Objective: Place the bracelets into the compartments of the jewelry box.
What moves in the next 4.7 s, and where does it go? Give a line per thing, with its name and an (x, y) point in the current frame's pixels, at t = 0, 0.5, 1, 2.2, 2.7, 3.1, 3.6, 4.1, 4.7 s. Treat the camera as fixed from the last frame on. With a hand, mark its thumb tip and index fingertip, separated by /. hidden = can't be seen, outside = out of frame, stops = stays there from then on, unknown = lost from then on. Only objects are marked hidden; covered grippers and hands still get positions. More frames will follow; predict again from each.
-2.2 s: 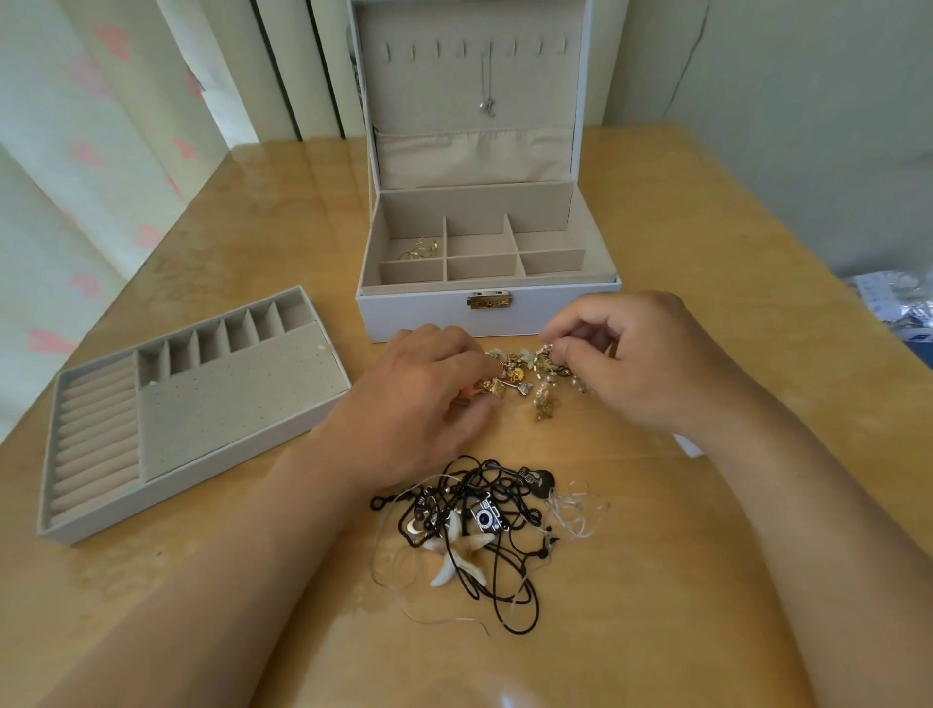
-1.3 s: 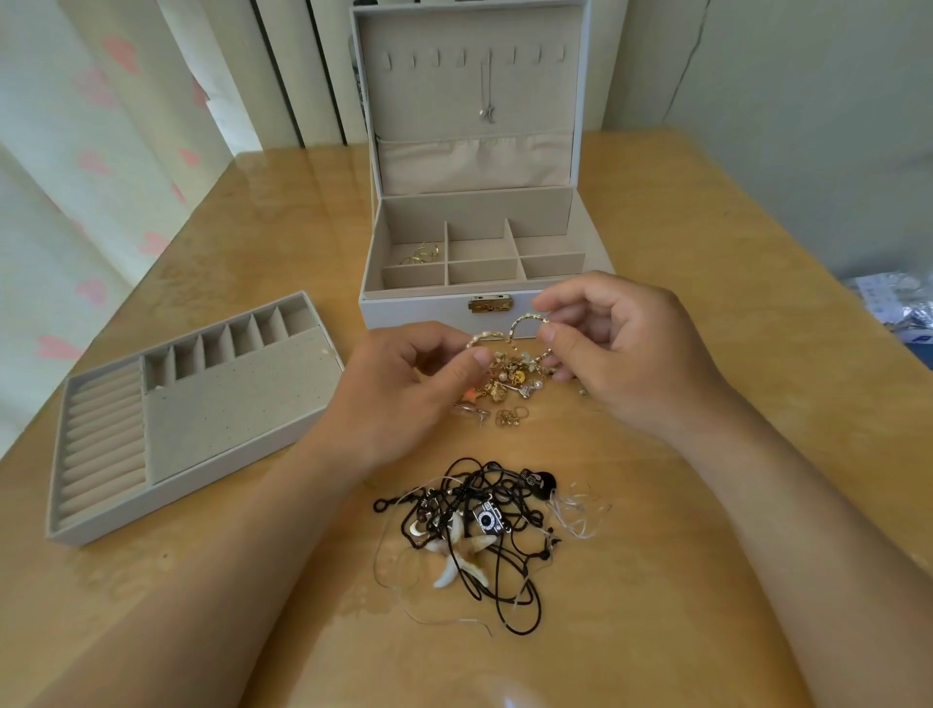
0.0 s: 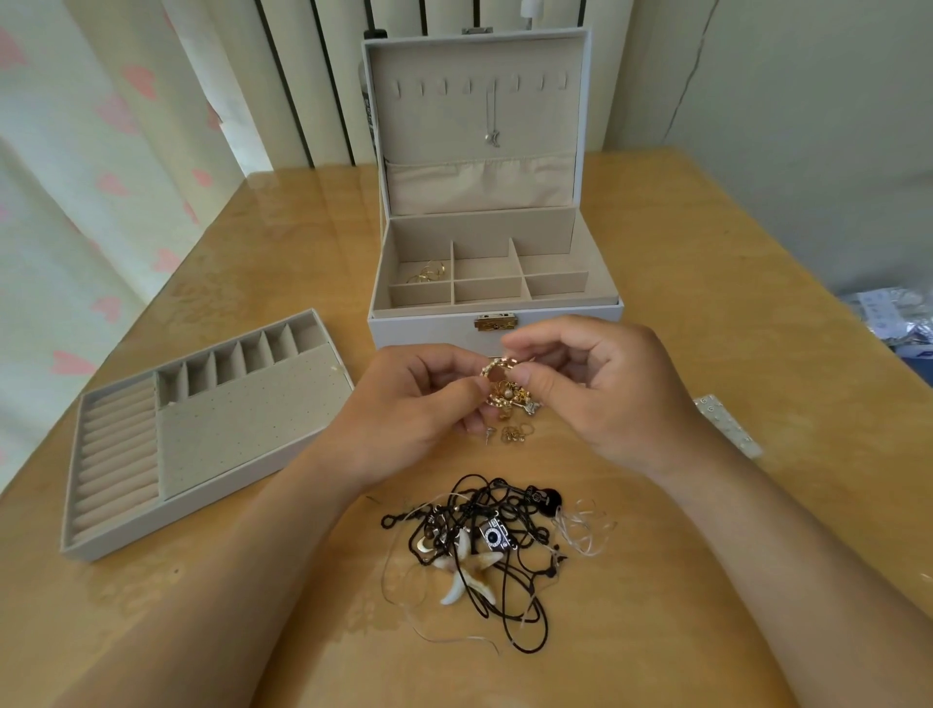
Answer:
gold pearl hoop: (493, 380) (501, 378) (502, 375) (487, 365) (485, 356) (494, 367) (492, 361) (484, 378) (493, 361)
gold pearl hoop: (504, 375) (509, 373) (511, 375) (496, 363) (500, 352) (505, 365) (504, 365) (493, 376) (501, 361)
left hand: (481, 384)/(504, 379) (493, 384)/(504, 364) (512, 399)/(506, 358) (502, 393)/(495, 337) (497, 390)/(486, 325) (500, 395)/(497, 335) (479, 379)/(492, 328) (481, 375)/(492, 344) (484, 402)/(502, 329)
right hand: (515, 372)/(503, 339) (518, 367)/(504, 339) (512, 369)/(512, 342) (505, 387)/(498, 347) (504, 384)/(500, 332) (509, 395)/(507, 341) (520, 367)/(523, 351) (480, 410)/(504, 379) (484, 394)/(517, 354)

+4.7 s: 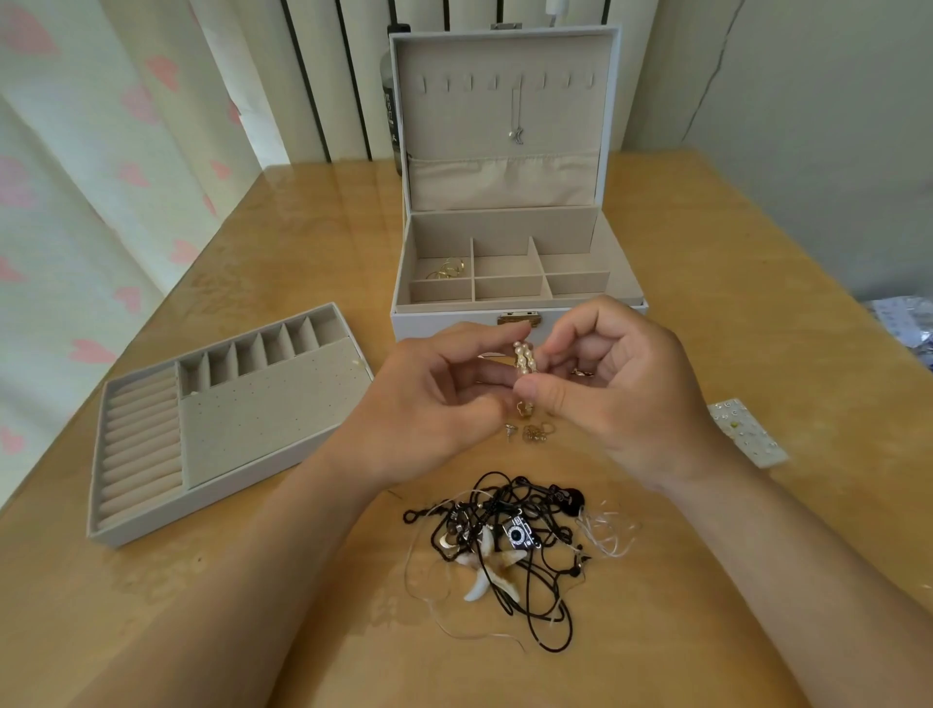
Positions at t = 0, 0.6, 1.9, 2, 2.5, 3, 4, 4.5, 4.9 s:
gold pearl hoop: (520, 359) (517, 373) (521, 376) (520, 376) (517, 379) (523, 366) (522, 348) (525, 240) (505, 242)
gold pearl hoop: (529, 359) (527, 374) (529, 376) (530, 376) (527, 379) (529, 363) (531, 349) (533, 240) (510, 241)
left hand: (509, 400)/(529, 327) (533, 405)/(526, 329) (530, 410)/(524, 338) (531, 410)/(523, 338) (535, 415)/(518, 316) (537, 414)/(522, 323) (532, 395)/(502, 298) (446, 249)/(457, 223) (438, 232)/(451, 223)
right hand: (511, 391)/(546, 352) (533, 366)/(544, 345) (534, 366)/(537, 352) (534, 366)/(538, 350) (539, 358)/(537, 348) (522, 372)/(550, 343) (522, 364)/(550, 332) (532, 253)/(564, 226) (513, 247)/(510, 235)

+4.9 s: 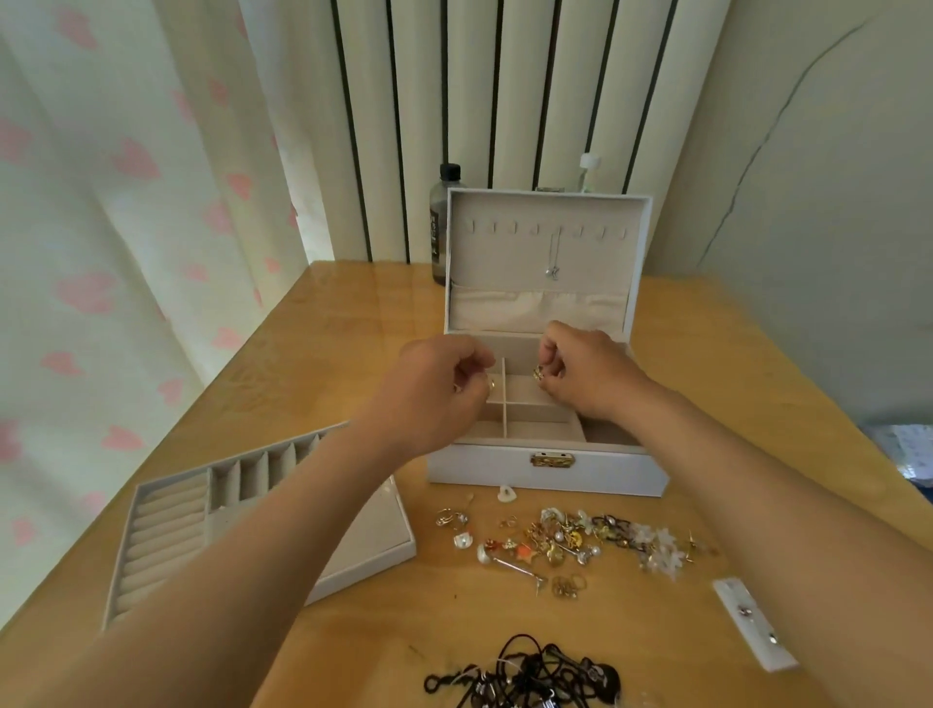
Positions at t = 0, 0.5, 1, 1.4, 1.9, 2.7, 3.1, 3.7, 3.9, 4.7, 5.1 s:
gold pearl hoop: (539, 377) (527, 387) stops
gold pearl hoop: (544, 374) (531, 385) (536, 374) (536, 375) (538, 390) (534, 392) (526, 389) (536, 391) stops
left hand: (479, 369)/(491, 359) (495, 367)/(507, 357) (489, 364)/(502, 359) (491, 366)/(504, 362) (493, 367)/(505, 365) (494, 367)/(505, 363) (494, 368)/(505, 365) (504, 386)/(508, 388) (508, 388)/(516, 390) (508, 390)/(515, 399) (540, 380)/(543, 382)
right hand: (545, 376)/(543, 365) (532, 380)/(532, 369) (547, 364)/(536, 359) (548, 361)/(531, 363) (547, 373)/(535, 375) (534, 394)/(532, 384) (522, 391)/(521, 385) (592, 399)/(565, 391) (589, 408)/(565, 389) (577, 411)/(551, 387) (660, 401)/(625, 378)

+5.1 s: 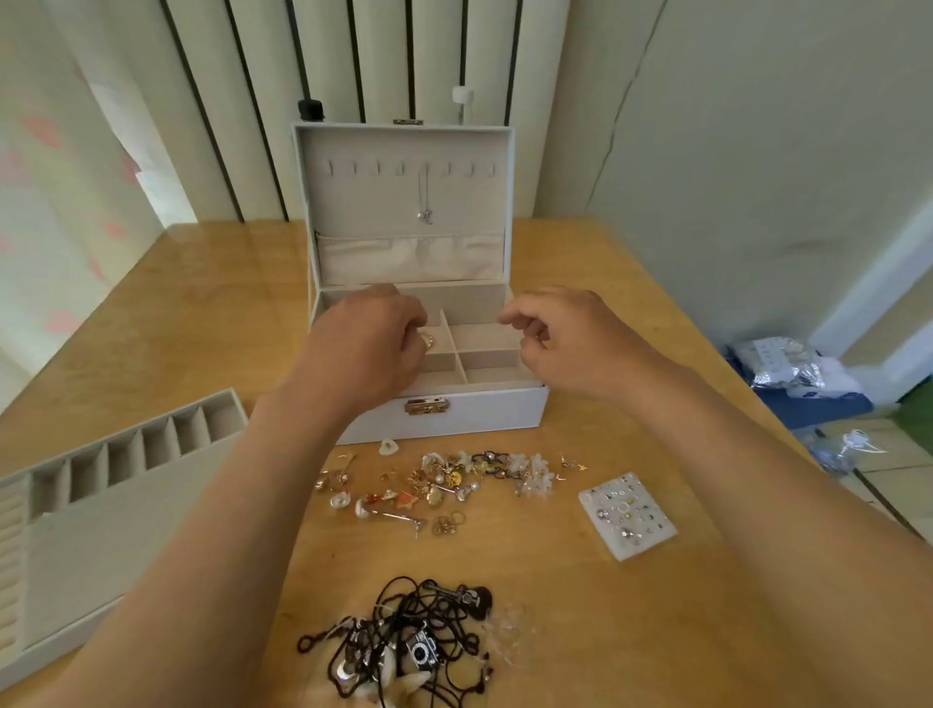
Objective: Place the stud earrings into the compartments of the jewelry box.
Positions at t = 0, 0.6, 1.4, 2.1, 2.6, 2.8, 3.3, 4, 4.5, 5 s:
white card of stud earrings: (627, 515) (630, 510) (599, 456) (492, 334) (490, 317) (491, 323) (494, 332) (484, 337) stops
left hand: (410, 327)/(417, 330) (667, 575)/(631, 466) (614, 501)/(607, 446) (502, 357)/(493, 310) (491, 336)/(489, 299) (488, 341)/(486, 312) (485, 341)/(489, 318) (485, 320)/(483, 301) (515, 381)/(520, 367) (511, 490)/(520, 452)
right hand: (530, 335)/(498, 317) (683, 457)/(653, 445) (623, 437)/(622, 422) (555, 298)/(543, 299) (577, 334)/(563, 322) (576, 336)/(562, 325) (574, 337)/(559, 326) (569, 336)/(556, 329) (584, 354)/(568, 353) (541, 475)/(530, 456)

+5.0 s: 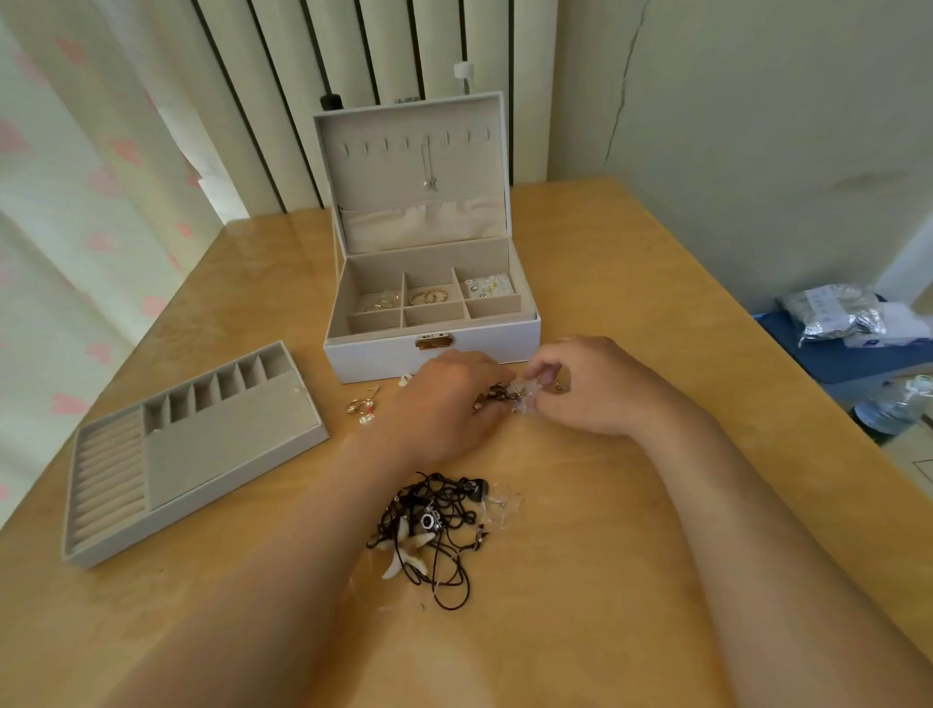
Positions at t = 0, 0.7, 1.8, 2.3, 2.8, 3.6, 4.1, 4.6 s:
white flower dangle earring: (519, 388) (517, 388) (485, 365) (479, 374) (483, 381) (499, 385) (497, 391) (478, 369)
white flower dangle earring: (526, 404) (526, 404) (529, 409) (523, 391) (524, 380) (511, 396) (511, 400) (535, 379)
left hand: (505, 404)/(515, 377) (490, 380)/(495, 379) (479, 373)/(469, 364) (463, 361)/(481, 338) (478, 373)/(469, 363) (502, 392)/(508, 385) (485, 372)/(503, 393) (468, 351)/(487, 368)
right hand: (533, 394)/(524, 380) (540, 372)/(529, 368) (541, 402)/(525, 394) (543, 374)/(540, 382) (545, 346)/(531, 347) (520, 356)/(518, 350) (529, 370)/(514, 365) (525, 368)/(517, 366)

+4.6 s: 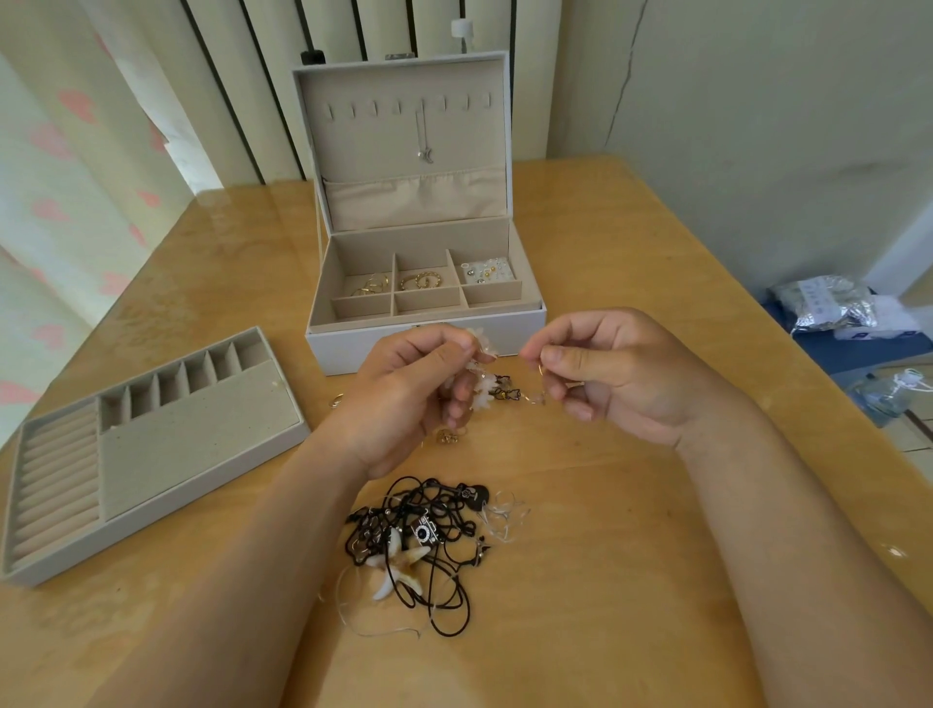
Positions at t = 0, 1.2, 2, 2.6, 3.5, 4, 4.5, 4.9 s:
white flower dangle earring: (481, 365) (497, 379) (490, 371) (489, 370) (251, 340) (191, 342) (218, 338) (215, 331)
white flower dangle earring: (542, 377) (545, 376) (540, 422) (540, 364) (253, 312) (196, 339) (201, 348) (201, 348)
left hand: (470, 345)/(491, 364) (484, 379)/(514, 337) (475, 377)/(494, 360) (472, 365)/(493, 357) (243, 349)/(248, 338) (186, 347)/(200, 339) (208, 337)/(217, 331) (205, 328)/(214, 321)
right hand: (534, 365)/(525, 363) (548, 323)/(556, 302) (555, 408)/(549, 410) (560, 343)/(553, 341) (295, 301)/(284, 292) (233, 319)/(217, 319) (260, 311)/(230, 320) (268, 325)/(244, 344)

